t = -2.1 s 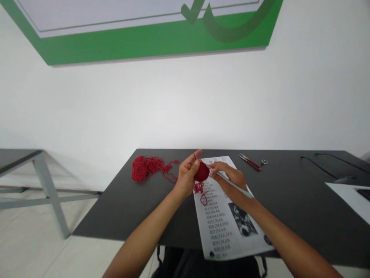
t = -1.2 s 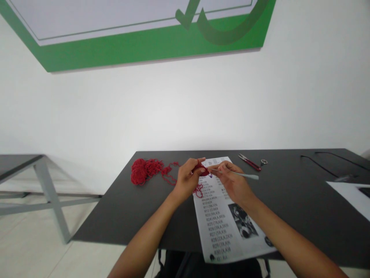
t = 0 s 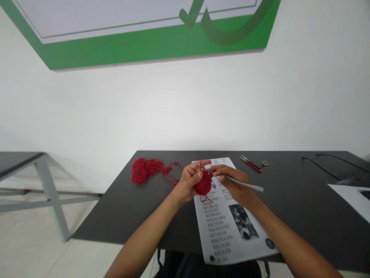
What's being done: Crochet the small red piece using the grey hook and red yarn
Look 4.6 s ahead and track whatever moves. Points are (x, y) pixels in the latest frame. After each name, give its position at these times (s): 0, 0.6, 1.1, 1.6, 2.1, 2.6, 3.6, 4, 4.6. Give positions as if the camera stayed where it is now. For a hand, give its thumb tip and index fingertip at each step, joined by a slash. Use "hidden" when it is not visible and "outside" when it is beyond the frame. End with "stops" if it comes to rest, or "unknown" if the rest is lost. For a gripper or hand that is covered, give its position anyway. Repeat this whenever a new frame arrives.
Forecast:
small red crochet piece: (203, 183) (199, 185) (209, 182) (210, 183) (209, 181) (206, 178) (203, 172) (202, 168) (204, 173)
grey crochet hook: (237, 181) (234, 179) (232, 171) (236, 167) (239, 170) (231, 182) (229, 185) (231, 184) (236, 175)
left hand: (204, 173)/(209, 163) (197, 175)/(205, 169) (213, 179)/(213, 163) (215, 180)/(212, 160) (214, 179)/(211, 161) (212, 176)/(211, 162) (203, 167)/(204, 157) (203, 167)/(207, 161) (205, 170)/(209, 164)
right hand: (218, 177)/(213, 178) (223, 173)/(219, 179) (221, 168)/(217, 169) (223, 165)/(218, 169) (221, 169)/(218, 171) (213, 178)/(210, 178) (210, 176)/(208, 174) (213, 175)/(207, 169) (220, 168)/(214, 172)

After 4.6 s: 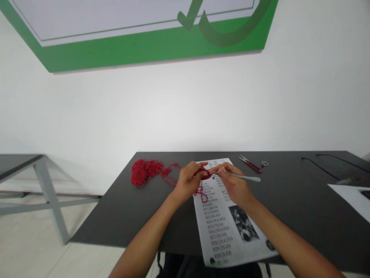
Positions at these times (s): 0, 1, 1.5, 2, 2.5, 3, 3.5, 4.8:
small red crochet piece: (204, 174) (208, 184) (203, 185) (200, 183) (198, 183) (210, 181) (210, 182) (207, 182)
grey crochet hook: (236, 176) (236, 180) (235, 182) (235, 180) (234, 182) (232, 175) (233, 183) (234, 185)
left hand: (204, 171)/(208, 165) (208, 174)/(211, 165) (204, 177)/(209, 166) (199, 175)/(206, 168) (196, 173)/(203, 169) (211, 178)/(213, 163) (212, 174)/(210, 162) (201, 168)/(206, 162)
right hand: (219, 169)/(214, 173) (216, 175)/(212, 176) (216, 180)/(215, 181) (220, 177)/(218, 178) (220, 177)/(218, 180) (223, 169)/(220, 172) (214, 175)/(210, 175) (213, 176)/(213, 176)

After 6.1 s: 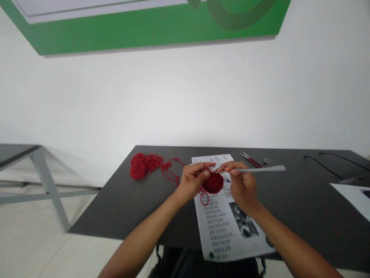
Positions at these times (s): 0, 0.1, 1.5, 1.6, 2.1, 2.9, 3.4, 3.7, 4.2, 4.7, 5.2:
small red crochet piece: (213, 183) (213, 183) (204, 173) (203, 172) (203, 166) (206, 171) (214, 177) (213, 177) (211, 179) (207, 182) (203, 181)
grey crochet hook: (250, 170) (250, 171) (234, 184) (231, 185) (229, 190) (236, 170) (239, 171) (240, 173) (239, 190) (241, 181) (240, 181)
left hand: (211, 172)/(215, 166) (211, 173)/(215, 166) (207, 166)/(207, 155) (207, 165)/(208, 161) (206, 165)/(210, 157) (209, 168)/(211, 168) (219, 175)/(216, 160) (218, 175)/(215, 159) (213, 172)/(214, 161) (209, 177)/(214, 163) (203, 173)/(209, 164)
right hand: (232, 169)/(225, 172) (230, 170)/(224, 172) (213, 176)/(212, 176) (210, 176)/(210, 176) (211, 176)/(208, 177) (222, 164)/(221, 168) (222, 167)/(217, 167) (221, 168)/(214, 166) (217, 175)/(212, 171) (218, 178)/(217, 179) (222, 177)/(218, 178)

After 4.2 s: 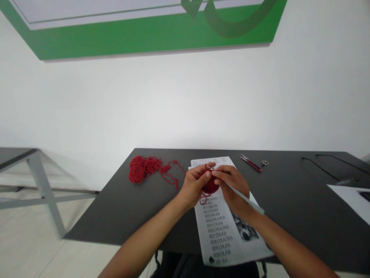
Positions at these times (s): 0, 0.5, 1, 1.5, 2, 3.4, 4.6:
small red crochet piece: (210, 182) (207, 185) (202, 184) stops
grey crochet hook: (239, 193) (240, 185) (239, 184) (238, 189) (237, 184) (234, 179) (232, 177)
left hand: (213, 175)/(214, 164) (209, 180)/(213, 166) (202, 177)/(208, 167) (204, 177)/(208, 167) (200, 174)/(204, 171) stops
right hand: (217, 178)/(211, 174) (218, 182)/(216, 182) (222, 180)/(218, 181) (217, 183)/(213, 183) (218, 178)/(215, 179) (224, 174)/(221, 179) (220, 173)/(218, 177)

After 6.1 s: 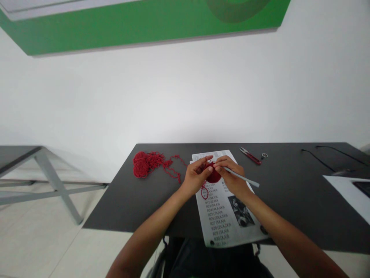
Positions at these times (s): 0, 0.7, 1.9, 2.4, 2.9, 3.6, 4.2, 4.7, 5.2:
small red crochet piece: (213, 174) (214, 177) (211, 176) (211, 175) (203, 167) (205, 168) (212, 175) (209, 177) (204, 176)
grey crochet hook: (237, 175) (237, 169) (239, 178) (228, 192) (230, 180) (236, 169) (234, 184) (237, 175) (239, 177)
left hand: (215, 168)/(213, 157) (211, 172)/(212, 159) (214, 173)/(214, 164) (211, 168)/(214, 162) (207, 164)/(207, 154) (207, 164)/(208, 156) (213, 168)/(213, 159) (212, 174)/(212, 159) (205, 170)/(209, 160)
right hand: (215, 166)/(213, 168) (221, 167)/(220, 166) (217, 174)/(215, 177) (214, 175)/(209, 172) (212, 172)/(210, 170) (220, 164)/(215, 168) (215, 172)/(210, 171) (218, 172)/(215, 173) (220, 173)/(217, 174)

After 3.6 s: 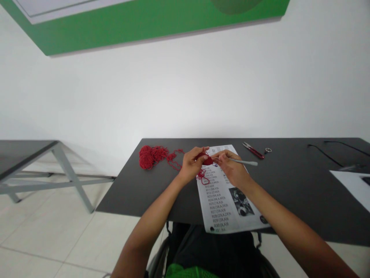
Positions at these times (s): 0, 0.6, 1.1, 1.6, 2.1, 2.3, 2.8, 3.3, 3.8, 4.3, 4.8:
small red crochet piece: (206, 160) (212, 167) (210, 167) (205, 166) (202, 166) (202, 167) (209, 165) (211, 165) (210, 165) (208, 162) (208, 161)
grey crochet hook: (235, 161) (233, 174) (237, 166) (238, 168) (235, 166) (235, 170) (235, 160) (240, 159) (243, 159) (223, 176) (230, 176)
left hand: (208, 156)/(209, 149) (214, 160)/(214, 152) (212, 164)/(213, 151) (205, 160)/(210, 151) (201, 160)/(208, 153) (201, 161)/(208, 153) (210, 163)/(213, 154) (216, 163)/(214, 151) (216, 162)/(214, 152) (212, 161)/(214, 151) (212, 161)/(212, 151)
right hand: (220, 155)/(216, 160) (215, 163)/(211, 162) (218, 163)/(215, 164) (220, 164)/(217, 165) (219, 162)/(217, 164) (218, 165)/(217, 166) (225, 155)/(222, 159) (220, 155)/(219, 155) (221, 157)/(219, 159) (212, 167)/(209, 166) (213, 165)/(208, 164)

